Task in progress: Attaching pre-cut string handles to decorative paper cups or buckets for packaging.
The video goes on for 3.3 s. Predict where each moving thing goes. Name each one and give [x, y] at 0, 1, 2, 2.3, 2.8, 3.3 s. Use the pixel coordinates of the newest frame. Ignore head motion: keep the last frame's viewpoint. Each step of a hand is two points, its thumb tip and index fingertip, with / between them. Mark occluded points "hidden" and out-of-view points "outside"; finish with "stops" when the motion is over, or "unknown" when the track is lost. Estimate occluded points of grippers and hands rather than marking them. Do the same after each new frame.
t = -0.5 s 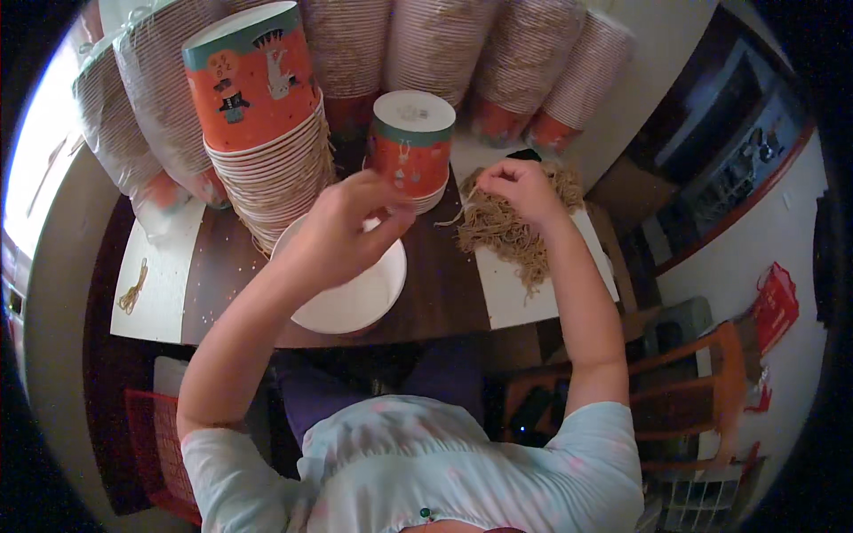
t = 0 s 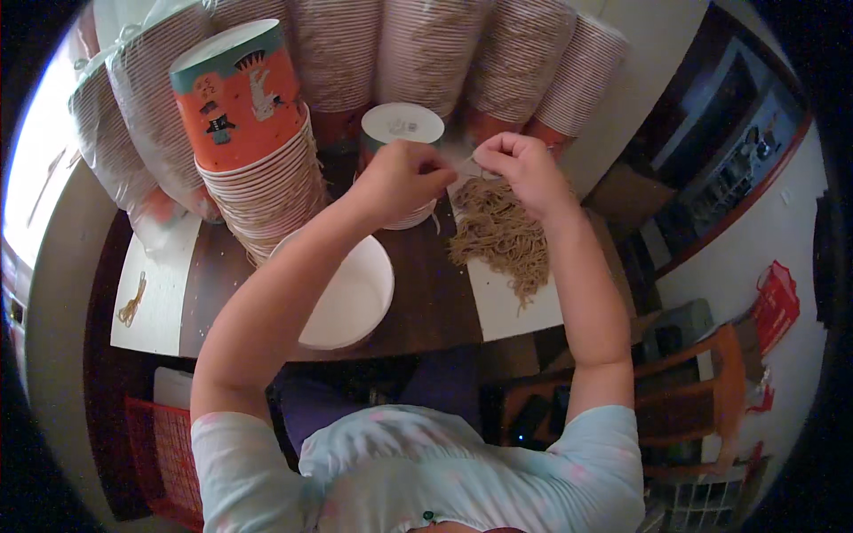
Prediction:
tan string handle: [460, 173] [475, 116] [397, 321] [396, 342] [380, 394] [380, 366]
left hand: [451, 181]/[443, 174] [423, 80]/[440, 82] [386, 294]/[411, 318] [378, 365]/[390, 375] [375, 379]/[383, 392] [368, 355]/[384, 380]
right hand: [474, 155]/[472, 157] [492, 179]/[496, 178] [417, 301]/[414, 294] [421, 334]/[422, 326] [382, 388]/[366, 356] [392, 370]/[389, 361]

